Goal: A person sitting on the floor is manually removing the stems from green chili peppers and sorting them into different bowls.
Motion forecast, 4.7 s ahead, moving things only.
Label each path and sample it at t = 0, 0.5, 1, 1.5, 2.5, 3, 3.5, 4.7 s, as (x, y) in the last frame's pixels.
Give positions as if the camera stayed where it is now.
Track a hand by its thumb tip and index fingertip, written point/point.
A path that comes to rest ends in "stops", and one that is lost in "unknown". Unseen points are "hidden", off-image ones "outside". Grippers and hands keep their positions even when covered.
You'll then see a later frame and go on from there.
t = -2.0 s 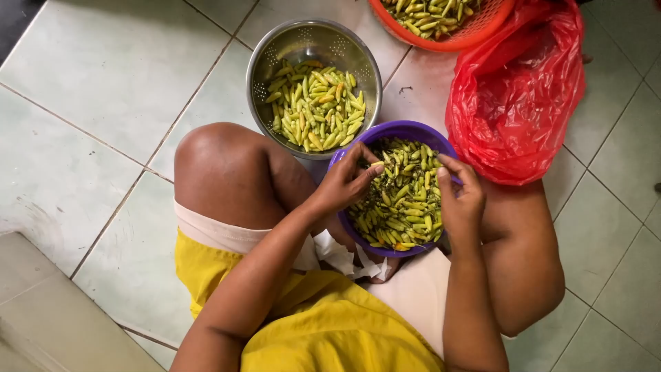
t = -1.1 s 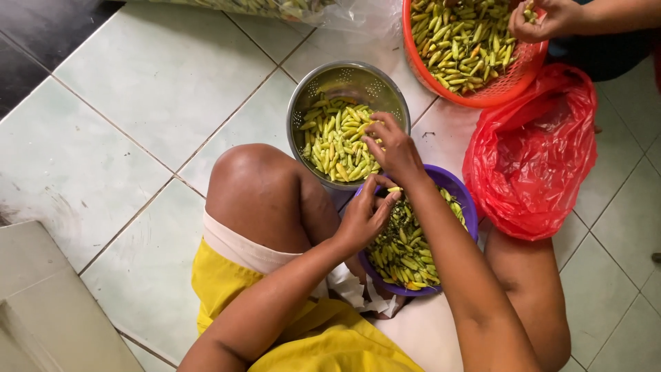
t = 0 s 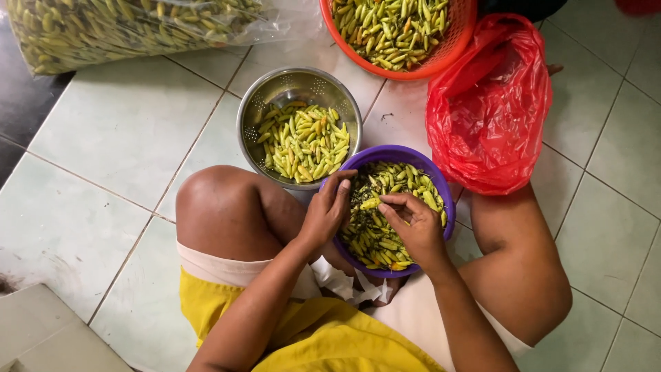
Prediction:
left hand: (344, 182)/(356, 174) (369, 201)/(369, 206) (367, 201)/(369, 208) (370, 202)/(371, 211) (312, 163)/(320, 152) (370, 201)/(380, 190) (373, 210)/(373, 207) (342, 181)/(348, 184)
right hand: (382, 208)/(382, 197) (381, 207)/(380, 200) (380, 211)/(380, 206) (384, 215)/(382, 209) (380, 214)/(381, 209) (391, 199)/(391, 193) (380, 209)/(380, 202) (391, 220)/(384, 213)

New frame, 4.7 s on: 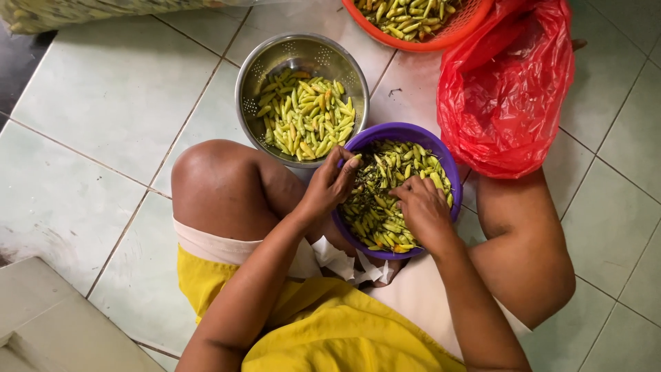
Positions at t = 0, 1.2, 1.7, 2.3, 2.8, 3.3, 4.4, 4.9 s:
green chili pepper: hidden (380, 184) (379, 186) (349, 155) hidden hidden hidden hidden
green chili pepper: hidden hidden hidden hidden hidden (379, 173) (353, 156) hidden
left hand: (353, 159)/(359, 163) (369, 172)/(374, 179) (369, 172)/(374, 182) (336, 144)/(347, 150) (315, 136)/(304, 109) (371, 172)/(377, 171) (343, 153)/(356, 152) (301, 132)/(296, 104)
right hand: (401, 201)/(394, 195) (388, 190)/(385, 180) (390, 187)/(389, 187) (419, 158)/(426, 148) (427, 158)/(423, 147) (389, 177)/(389, 178) (405, 159)/(404, 152) (417, 163)/(417, 156)

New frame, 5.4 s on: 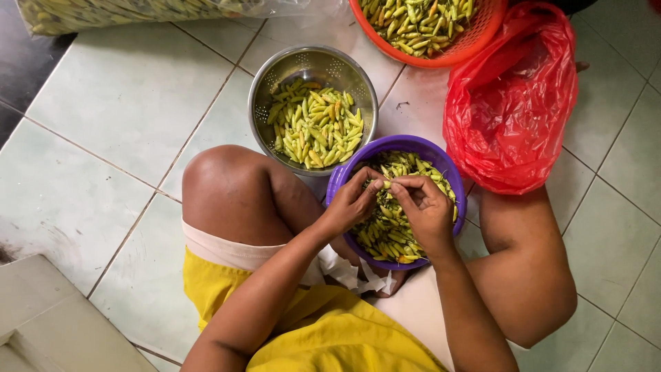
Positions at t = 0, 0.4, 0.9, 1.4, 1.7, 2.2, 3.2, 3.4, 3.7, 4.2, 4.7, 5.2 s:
green chili pepper: (386, 183) (377, 185) (358, 164) hidden hidden hidden hidden hidden hidden hidden hidden hidden
green chili pepper: hidden hidden hidden hidden (411, 173) (377, 186) hidden hidden hidden hidden hidden hidden
green chili pepper: hidden hidden hidden hidden hidden hidden hidden (404, 175) (388, 181) (381, 179) (368, 178) (379, 187)
left hand: (377, 182)/(387, 179) (378, 184)/(384, 181) (350, 163)/(359, 160) (326, 150)/(339, 144) (335, 151)/(333, 127) (378, 187)/(381, 182) (330, 148)/(335, 132) (331, 149)/(312, 121) (379, 183)/(386, 172) (376, 182)/(379, 178) (371, 180)/(373, 176) (375, 185)/(379, 181)
right hand: (395, 187)/(395, 182) (399, 182)/(412, 175) (413, 188)/(405, 178) (408, 174)/(411, 165) (417, 180)/(416, 170) (383, 193)/(386, 193) (397, 175)/(396, 167) (412, 176)/(414, 169) (398, 179)/(401, 176) (403, 177)/(400, 184) (391, 182)/(392, 179) (394, 193)/(393, 190)

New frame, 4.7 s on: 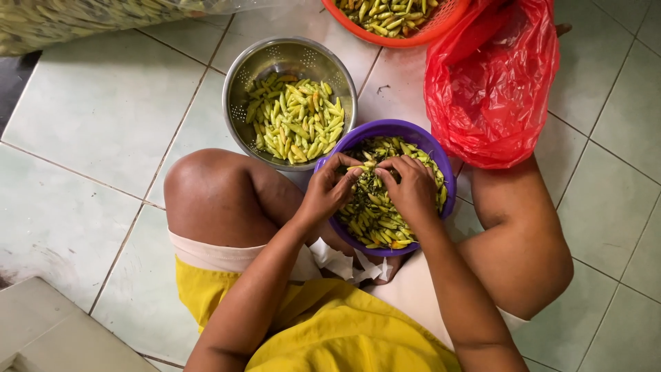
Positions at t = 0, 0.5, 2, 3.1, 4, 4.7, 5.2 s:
green chili pepper: (355, 168) (367, 177) (296, 147) hidden hidden hidden hidden
left hand: (359, 170)/(360, 166) (363, 175)/(368, 171) (306, 138)/(307, 132) (286, 144)/(259, 123) (353, 166)/(358, 160) (322, 145)/(319, 121) (364, 174)/(369, 164)
right hand: (380, 171)/(381, 167) (382, 182)/(381, 179) (377, 169)/(379, 157) (393, 180)/(398, 169) (363, 186)/(361, 188) (411, 167)/(409, 158) (372, 180)/(368, 175)

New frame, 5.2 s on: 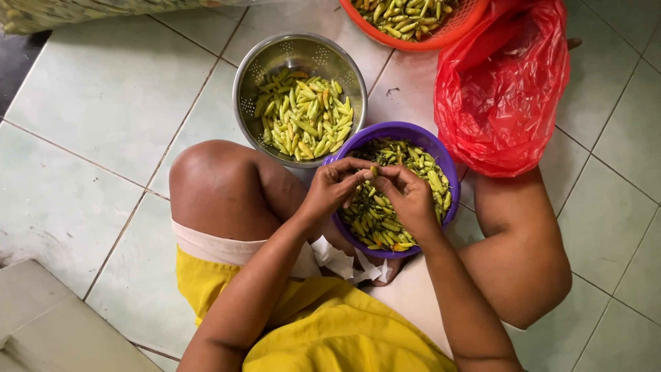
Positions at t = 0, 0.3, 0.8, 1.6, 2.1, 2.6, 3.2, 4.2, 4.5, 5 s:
green chili pepper: (372, 172) (361, 166) (355, 159) hidden hidden hidden hidden hidden hidden hidden
green chili pepper: hidden hidden hidden hidden (374, 169) (371, 169) (331, 137) hidden hidden hidden
green chili pepper: hidden hidden hidden hidden hidden hidden hidden (383, 168) (373, 174) (336, 147)
left hand: (369, 173)/(374, 162) (363, 169)/(369, 164) (358, 163)/(369, 162) (364, 170)/(376, 166) (368, 174)/(377, 169) (365, 173)/(373, 173) (330, 142)/(341, 136) (336, 149)/(329, 125) (377, 181)/(379, 167) (343, 149)/(345, 141)
right hand: (376, 179)/(372, 173) (370, 177)/(371, 178) (423, 157)/(423, 149) (400, 182)/(398, 170) (377, 182)/(382, 174) (375, 181)/(377, 182) (399, 176)/(398, 172) (396, 169)/(397, 165) (385, 169)/(384, 171) (411, 175)/(409, 163)

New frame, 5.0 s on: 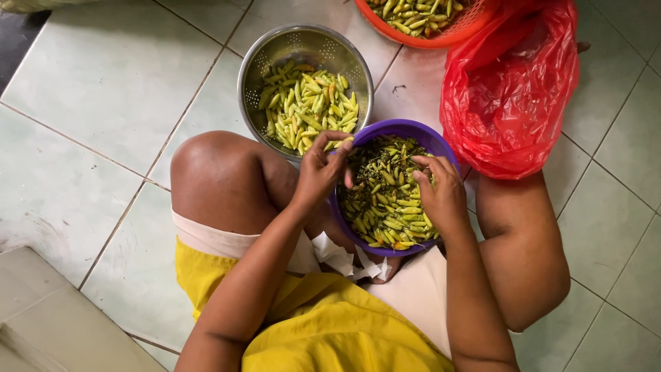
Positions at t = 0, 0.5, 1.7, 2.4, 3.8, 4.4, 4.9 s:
green chili pepper: hidden (388, 166) (323, 121) hidden hidden hidden hidden
green chili pepper: hidden hidden hidden (383, 174) (346, 151) hidden hidden
left hand: (350, 144)/(352, 137) (364, 155)/(355, 120) (319, 130)/(326, 112) (380, 177)/(382, 161) (353, 149)/(357, 153) (342, 140)/(324, 110) (359, 152)/(355, 125)
right hand: (417, 174)/(415, 161) (393, 178)/(394, 171) (385, 204)/(388, 196) (394, 177)/(393, 177) (406, 179)/(397, 168) (395, 179)/(397, 178) (388, 179)/(388, 179)

